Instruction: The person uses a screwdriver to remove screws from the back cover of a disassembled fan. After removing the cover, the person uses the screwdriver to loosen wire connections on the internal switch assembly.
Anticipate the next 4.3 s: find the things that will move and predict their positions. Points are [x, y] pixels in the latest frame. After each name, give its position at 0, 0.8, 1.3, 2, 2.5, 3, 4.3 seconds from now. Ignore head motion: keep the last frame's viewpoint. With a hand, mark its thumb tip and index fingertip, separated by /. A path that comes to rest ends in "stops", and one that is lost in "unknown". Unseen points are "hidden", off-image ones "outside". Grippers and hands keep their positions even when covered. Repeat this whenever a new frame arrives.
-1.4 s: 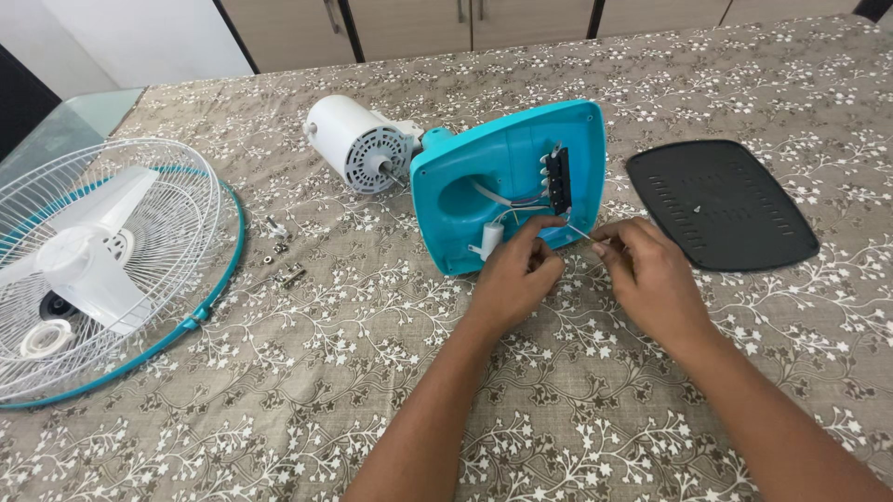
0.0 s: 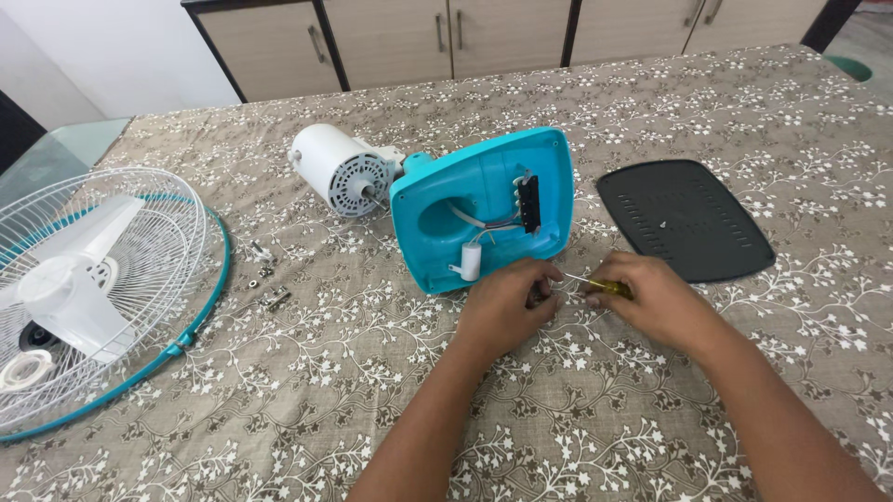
yellow-handled screwdriver: [603, 286] [600, 280] [585, 279] [661, 243] [679, 244] [655, 250] [364, 356]
left hand: [560, 304]/[558, 277] [560, 302]/[558, 274] [559, 301]/[561, 283] [552, 300]/[553, 279] [525, 273]/[520, 263] [226, 315]/[222, 297] [309, 255]/[309, 243]
right hand: [593, 301]/[589, 291] [581, 292]/[584, 274] [576, 287]/[577, 272] [636, 257]/[632, 241] [674, 255]/[673, 244] [642, 242]/[638, 225] [355, 355]/[363, 333]

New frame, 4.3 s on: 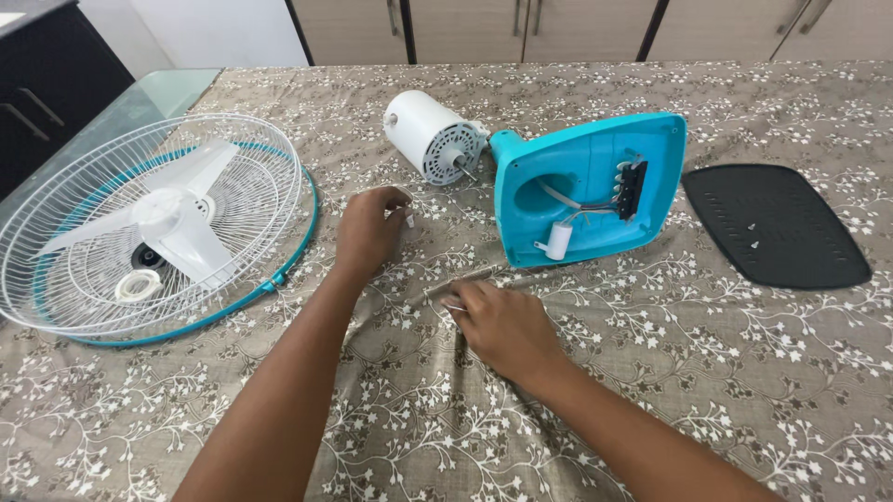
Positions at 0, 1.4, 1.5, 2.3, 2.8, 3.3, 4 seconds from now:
yellow-handled screwdriver: [458, 310] [429, 262] [430, 259] [435, 260] [434, 260] [456, 249] [682, 264]
dark metal bolt: hidden hidden hidden [365, 252] [404, 248] [410, 251] [420, 256]
left hand: [404, 213]/[405, 202] [394, 221]/[396, 214] [394, 223]/[395, 213] [371, 256]/[370, 237] [412, 251]/[413, 235] [414, 226]/[411, 213] [487, 203]/[538, 171]
right hand: [451, 307]/[458, 288] [420, 264]/[421, 250] [421, 262]/[422, 249] [426, 263]/[427, 254] [424, 262]/[430, 255] [443, 248]/[443, 245] [716, 218]/[671, 202]

